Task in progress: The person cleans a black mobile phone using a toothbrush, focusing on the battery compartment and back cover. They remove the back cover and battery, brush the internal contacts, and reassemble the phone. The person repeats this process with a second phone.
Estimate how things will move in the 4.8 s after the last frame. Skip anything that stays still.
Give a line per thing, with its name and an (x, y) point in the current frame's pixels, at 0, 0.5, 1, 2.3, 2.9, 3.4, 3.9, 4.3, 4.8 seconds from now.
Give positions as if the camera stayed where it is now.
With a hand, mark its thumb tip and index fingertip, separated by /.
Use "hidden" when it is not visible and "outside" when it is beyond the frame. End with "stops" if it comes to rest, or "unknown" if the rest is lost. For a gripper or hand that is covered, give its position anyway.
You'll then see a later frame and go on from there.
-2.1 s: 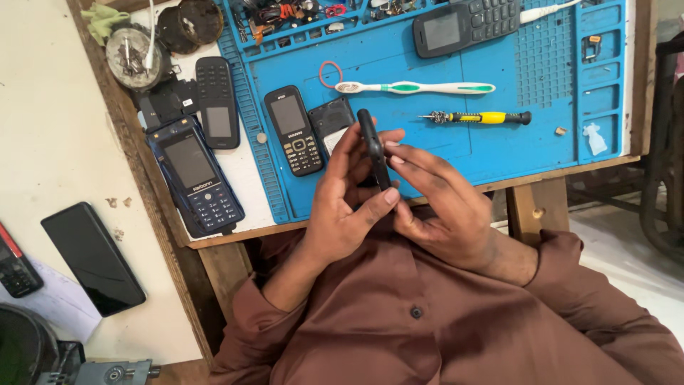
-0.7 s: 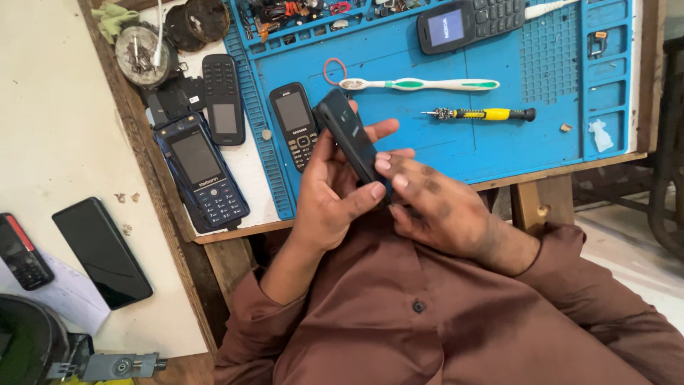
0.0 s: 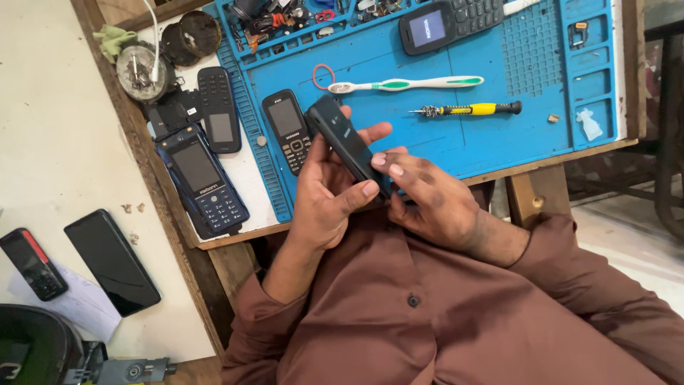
black Samsung keypad phone: (348, 148) (344, 149) (345, 147) (343, 148) (364, 151) (372, 155) (376, 155) stops
black phone back cover: (351, 145) (346, 147) (347, 146) (347, 145) (368, 150) (377, 153) (382, 154) stops
left hand: (375, 188)/(347, 108) (365, 180)/(348, 107) (365, 177)/(348, 109) (369, 187)/(341, 109) (397, 195)/(348, 115) (399, 198)/(352, 116) (399, 199)/(356, 119) (397, 197)/(359, 118) (397, 196)/(363, 119)
right hand: (389, 188)/(395, 165) (388, 184)/(390, 167) (397, 169)/(396, 156) (396, 203)/(409, 164) (398, 196)/(391, 149) (399, 194)/(394, 143) (402, 197)/(403, 132) (402, 197)/(403, 131) (404, 191)/(405, 136)

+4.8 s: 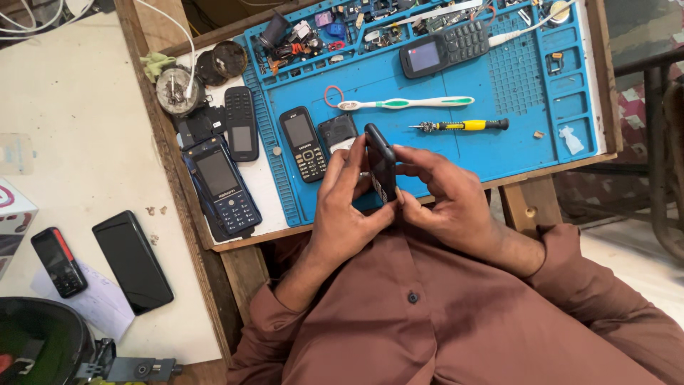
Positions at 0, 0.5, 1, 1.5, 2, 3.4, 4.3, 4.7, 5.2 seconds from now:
black Samsung keypad phone: (379, 165) (386, 168) (388, 169) (395, 172) (398, 175) (402, 172) (363, 156) (355, 155) (357, 158)
black phone back cover: (385, 163) (392, 166) (392, 168) (400, 171) (405, 173) (407, 171) (555, 106) (533, 117) (512, 112)
left hand: (395, 202)/(364, 132) (399, 204)/(370, 132) (405, 207)/(375, 137) (406, 214)/(381, 139) (405, 215)/(386, 142) (409, 220)/(390, 138) (347, 167)/(371, 138) (331, 161)/(359, 132) (335, 157)/(365, 136)
right hand: (401, 196)/(401, 147) (404, 191)/(412, 147) (408, 196)/(416, 141) (415, 195)/(425, 136) (416, 197)/(431, 137) (417, 185)/(421, 128) (553, 83)/(579, 46) (540, 94)/(552, 65) (524, 121)/(520, 120)

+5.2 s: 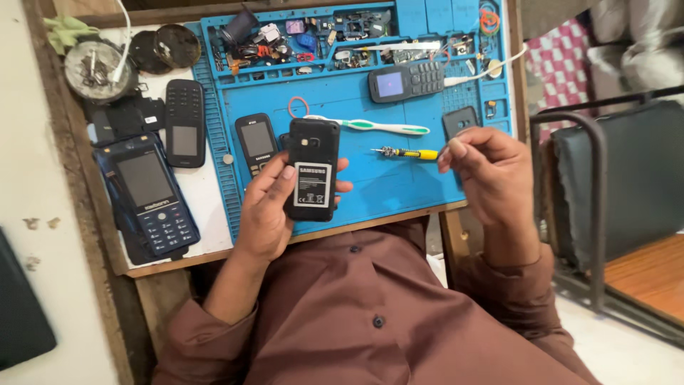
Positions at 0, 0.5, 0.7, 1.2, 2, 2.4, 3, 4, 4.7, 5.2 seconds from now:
black Samsung keypad phone: (312, 169) (314, 174) (314, 175) (309, 170) (308, 165) (310, 161) (313, 164) (328, 171) (356, 168) (349, 164)
Samsung phone battery: (312, 185) (314, 189) (314, 190) (310, 184) (314, 180) (316, 176) (317, 181) (327, 192) hidden hidden
yellow and black screwdriver: (417, 154) (417, 154) (417, 154) (417, 154) (407, 164) (389, 176) (394, 206) stops
left hand: (290, 166)/(319, 147) (292, 167)/(322, 152) (291, 168)/(322, 154) (285, 167)/(316, 145) (290, 175)/(311, 140) (290, 172)/(304, 128) (305, 188)/(310, 136) (301, 206)/(314, 150) (339, 198)/(347, 168) (331, 194)/(341, 158)
right hand: (461, 144)/(457, 144) (440, 154)/(436, 170) (447, 156)/(434, 176) (443, 167)/(428, 176) (411, 171)/(413, 159) (389, 184)/(395, 171) (406, 168)/(407, 155) (337, 211)/(347, 167) (344, 222)/(390, 189) (344, 215)/(392, 198)

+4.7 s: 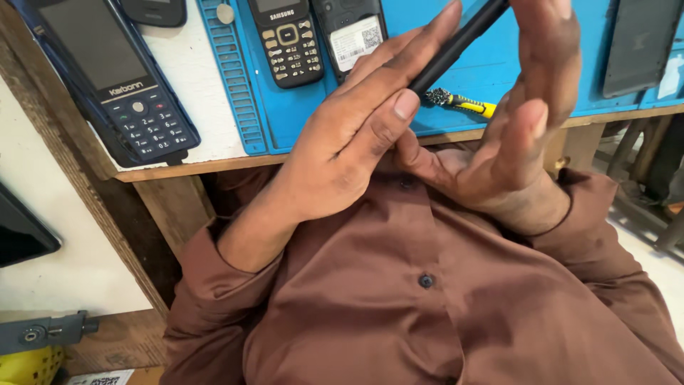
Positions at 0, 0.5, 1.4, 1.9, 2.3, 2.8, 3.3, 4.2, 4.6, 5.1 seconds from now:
black Samsung keypad phone: (454, 48) (442, 38) (383, 28) (370, 42) (372, 54) (372, 44) (380, 48) (363, 44) (344, 52) (348, 42)
Samsung phone battery: hidden hidden (461, 24) (512, 63) (513, 69) (519, 65) (513, 54) (503, 66) stops
left hand: (408, 103)/(432, 45) (398, 95)/(426, 21) (365, 70)/outside (363, 68)/outside (347, 68)/outside (303, 47)/outside (333, 55)/outside (308, 42)/outside (286, 47)/outside (308, 42)/outside
right hand: (401, 137)/(534, 112) (405, 128)/(540, 137) (455, 76)/(481, 53) (528, 69)/(552, 30) (539, 59)/(553, 41) (523, 85)/(529, 80) (523, 89)/(521, 77) (492, 115)/(515, 84) (526, 36)/outside outside

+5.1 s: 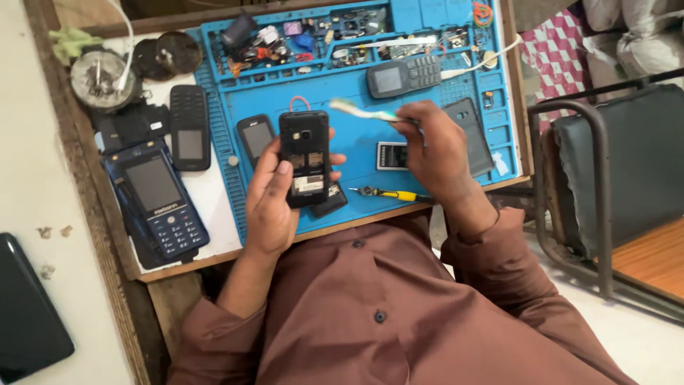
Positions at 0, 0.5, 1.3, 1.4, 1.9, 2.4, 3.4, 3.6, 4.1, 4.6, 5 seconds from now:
black Samsung keypad phone: (306, 157) (306, 159) (320, 166) (326, 167) (324, 177) (307, 194) (299, 185) stops
white and green toothbrush: (393, 118) (490, 113) (380, 143) (382, 141) (371, 176) (368, 170) (365, 171) (363, 170) (393, 149) (392, 152) (389, 161)
left hand: (285, 158)/(304, 125) (271, 164)/(303, 121) (305, 172)/(319, 135) (307, 173)/(322, 137) (322, 192)/(321, 151) (331, 199)/(310, 162) (323, 194)/(306, 150) (324, 193)/(308, 146) (315, 187)/(298, 137) (316, 188)/(295, 145) (313, 186)/(294, 145)
right hand: (403, 121)/(408, 114) (496, 125)/(470, 120) (383, 147)/(377, 147) (377, 142)/(382, 142) (366, 178)/(370, 171) (360, 175)/(363, 170) (358, 176)/(361, 170) (357, 173)/(363, 167) (390, 146)/(392, 147) (384, 154)/(391, 153) (381, 160)/(386, 158)

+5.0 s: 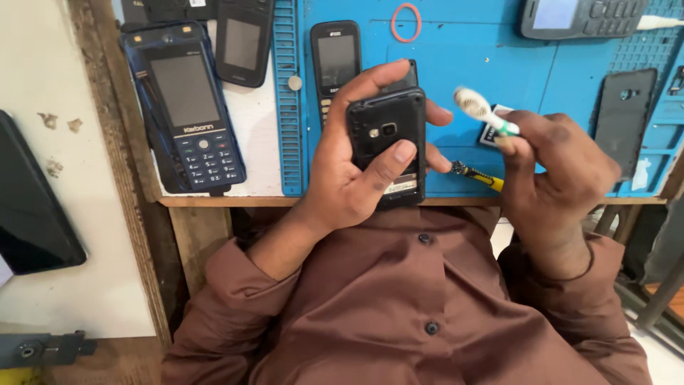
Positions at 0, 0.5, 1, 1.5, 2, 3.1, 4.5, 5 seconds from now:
black Samsung keypad phone: (388, 145) (388, 143) (374, 140) (364, 138) (367, 140) (372, 128) (398, 107) (408, 99)
white and green toothbrush: (509, 129) (494, 153) (447, 205) (424, 204) (477, 171) (447, 190) (508, 128) (515, 131)
left hand: (409, 148)/(396, 76) (381, 124)/(394, 69) (331, 122)/(378, 65) (320, 125)/(373, 69) (320, 124)/(369, 68) (326, 123)/(339, 56) (420, 156)/(334, 33) (408, 135)/(395, 58)
right hand: (505, 128)/(509, 125) (481, 154)/(495, 134) (445, 212)/(450, 185) (429, 209)/(434, 188) (461, 179)/(472, 159) (452, 193)/(467, 183) (500, 136)/(515, 125) (513, 134)/(537, 119)

